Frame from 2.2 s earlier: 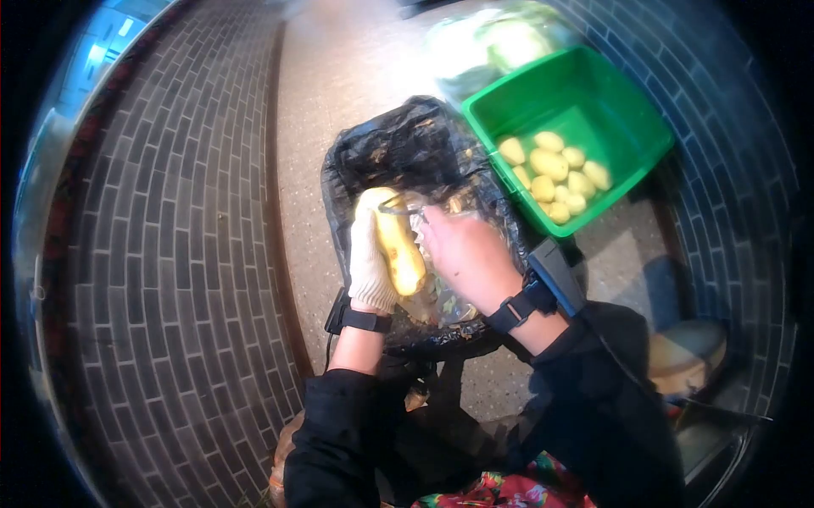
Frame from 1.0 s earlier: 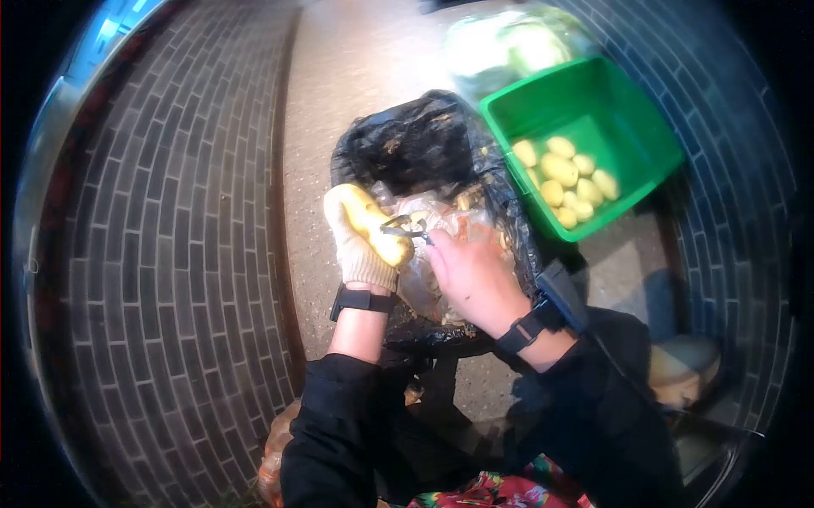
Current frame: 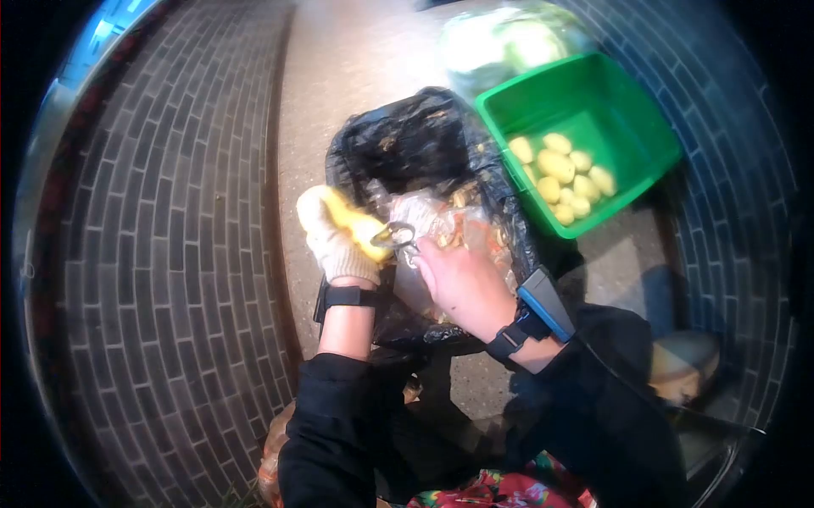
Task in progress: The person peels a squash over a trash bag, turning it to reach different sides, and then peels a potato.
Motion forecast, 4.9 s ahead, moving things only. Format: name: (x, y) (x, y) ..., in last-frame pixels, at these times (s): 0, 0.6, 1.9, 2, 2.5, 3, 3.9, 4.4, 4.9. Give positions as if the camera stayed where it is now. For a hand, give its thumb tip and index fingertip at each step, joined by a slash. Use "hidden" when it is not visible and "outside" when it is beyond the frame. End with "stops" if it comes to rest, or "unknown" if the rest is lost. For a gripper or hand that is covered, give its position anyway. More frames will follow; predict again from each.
long yellow peeled potato (squash-shaped): (348, 221) (325, 225) (350, 212) (348, 213) (336, 225) (341, 224) (345, 219) stops
metal vegetable peeler: (398, 239) (415, 234) (394, 226) (394, 227) (387, 256) (393, 244) (379, 256) (385, 248) (386, 249)
left hand: (313, 202)/(336, 198) (280, 214)/(320, 204) (329, 195)/(358, 188) (328, 195)/(357, 191) (311, 210)/(345, 204) (330, 202)/(351, 204) (316, 201)/(355, 191) (314, 203)/(350, 192) (320, 195)/(351, 191)
right hand: (420, 262)/(426, 254) (428, 255)/(437, 252) (418, 241)/(423, 238) (417, 247)/(422, 241) (407, 277)/(415, 273) (409, 271)/(419, 266) (400, 280)/(410, 268) (408, 285)/(412, 270) (412, 288)/(413, 268)

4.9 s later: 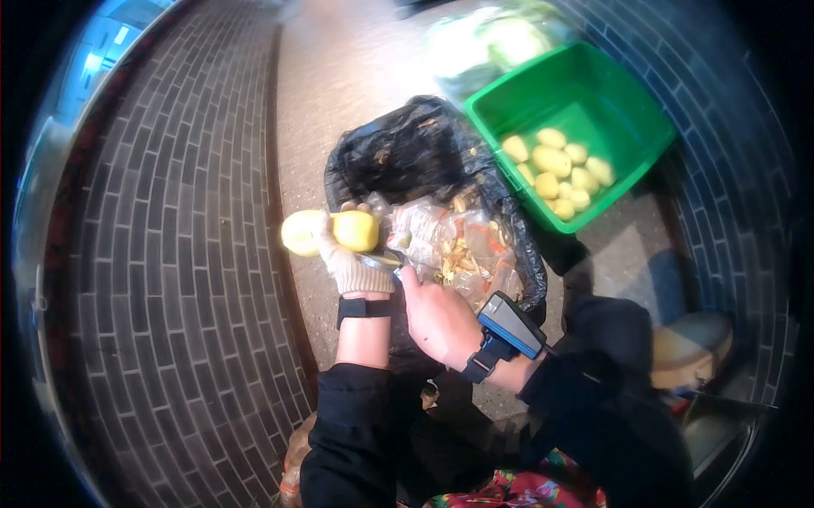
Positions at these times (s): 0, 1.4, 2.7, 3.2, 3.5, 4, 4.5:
long yellow peeled potato (squash-shaped): (341, 231) (376, 231) (371, 232) (374, 225) (403, 229) (369, 229) (326, 231)
metal vegetable peeler: (384, 262) (401, 232) (407, 257) (432, 213) (419, 210) (409, 244) (414, 260)
left hand: (318, 215)/(347, 208) (339, 210)/(374, 201) (336, 215)/(364, 206) (326, 205)/(368, 196) (363, 204)/(394, 197) (334, 209)/(357, 204) (277, 232)/(317, 206)
right hand: (413, 297)/(412, 278) (430, 262)/(429, 243) (440, 280)/(438, 260) (454, 238)/(455, 223) (446, 235)/(447, 214) (437, 264)/(441, 256) (441, 278)/(443, 267)

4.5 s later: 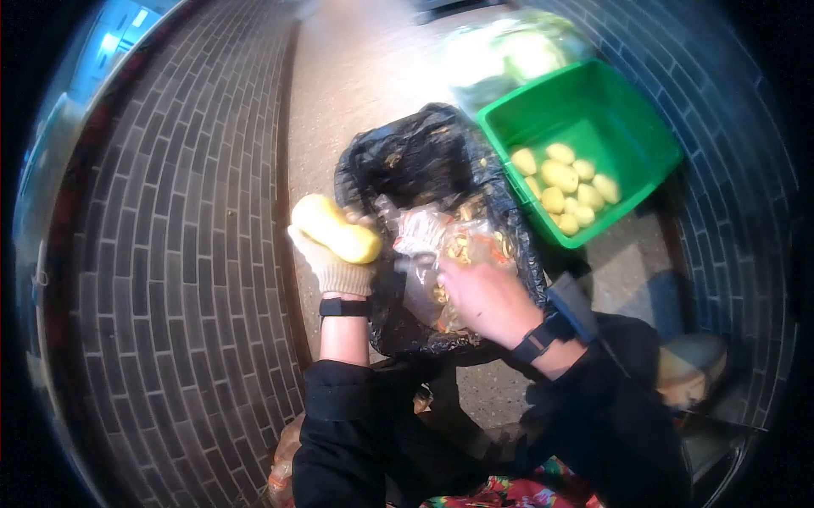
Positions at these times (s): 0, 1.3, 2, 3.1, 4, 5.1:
long yellow peeled potato (squash-shaped): (336, 230) (391, 239) (389, 245) (370, 234) (401, 247) (390, 243)
metal vegetable peeler: (421, 264) (412, 238) (417, 218) (389, 262) (410, 234) (406, 260)
left hand: (287, 227)/(329, 205) (360, 217)/(381, 210) (354, 215)/(396, 211) (338, 216)/(345, 211) (375, 223)/(382, 218) (354, 221)/(365, 217)
right hand: (445, 284)/(449, 274) (437, 262)/(441, 257) (441, 242)/(442, 230) (411, 285)/(414, 270) (432, 256)/(435, 237) (425, 281)/(430, 271)

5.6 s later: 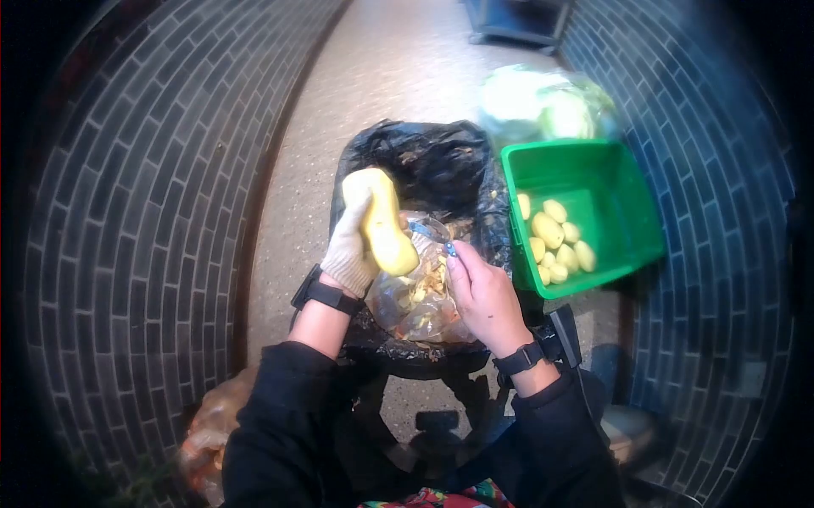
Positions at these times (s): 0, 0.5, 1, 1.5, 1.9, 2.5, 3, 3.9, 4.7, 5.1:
long yellow peeled potato (squash-shaped): (383, 222) (410, 235) (382, 228) (412, 242) (395, 239) (402, 236) (413, 226) (354, 206) (417, 235) (421, 252)
metal vegetable peeler: (434, 232) (434, 233) (413, 271) (434, 236) (417, 270) (437, 236) (441, 232) (412, 301) (446, 226) (493, 215)
left hand: (360, 189)/(387, 191) (395, 205)/(382, 198) (365, 197)/(349, 199) (400, 211)/(389, 208) (377, 211)/(365, 210) (392, 202)/(417, 207) (398, 200)/(410, 195) (322, 186)/(336, 182) (390, 205)/(414, 204) (427, 259)/(422, 209)
right hand: (451, 263)/(452, 245) (449, 266)/(455, 242) (434, 294)/(436, 280) (447, 267)/(453, 257) (436, 291)/(442, 280) (458, 263)/(455, 247) (460, 264)/(458, 248) (416, 320)/(418, 309) (460, 256)/(464, 240) (506, 236)/(493, 235)

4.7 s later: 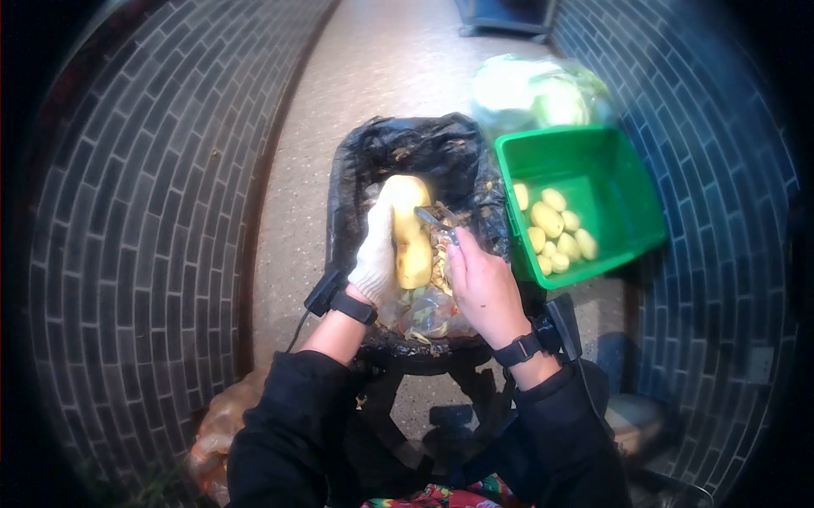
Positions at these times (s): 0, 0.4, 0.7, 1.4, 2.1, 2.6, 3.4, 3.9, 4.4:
long yellow peeled potato (squash-shaped): (410, 231) (412, 248) (421, 282) (415, 278) (422, 276) (422, 267) (418, 276) (426, 283) (410, 270)
metal vegetable peeler: (436, 221) (484, 207) (498, 238) (451, 248) (453, 251) (451, 254) (437, 270) (439, 272) (435, 267)
left hand: (381, 202)/(405, 200) (418, 255)/(413, 205) (440, 309)/(428, 249) (436, 306)/(425, 259) (440, 302)/(433, 244) (442, 295)/(426, 233) (429, 302)/(424, 240) (431, 305)/(430, 257) (424, 295)/(412, 240)
right hand: (452, 250)/(456, 234) (497, 228)/(484, 228) (490, 239)/(490, 269) (453, 229)/(464, 254) (459, 220)/(465, 234) (457, 229)/(465, 240) (439, 245)/(453, 258) stops

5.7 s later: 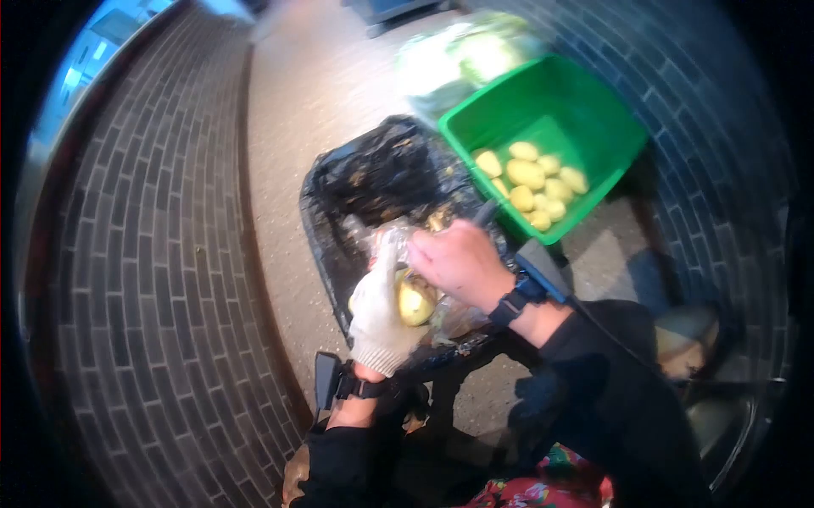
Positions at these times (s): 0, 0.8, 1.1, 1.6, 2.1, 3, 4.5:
long yellow peeled potato (squash-shaped): (412, 298) (400, 289) (406, 294) (418, 304) (398, 302) (391, 315) (401, 290)
metal vegetable peeler: (418, 274) (410, 270) (410, 276) (443, 248) (415, 265) (434, 252) (409, 285)
left hand: (427, 307)/(389, 243) (418, 303)/(383, 246) (420, 295)/(384, 239) (428, 306)/(407, 254) (408, 300)/(394, 270) (428, 337)/(391, 276) (421, 295)/(391, 256)
right hand: (410, 251)/(426, 258) (409, 237)/(425, 248) (406, 247)/(422, 255) (441, 231)/(449, 234) (410, 228)/(423, 244) (427, 227)/(440, 236) (405, 250)/(419, 262)

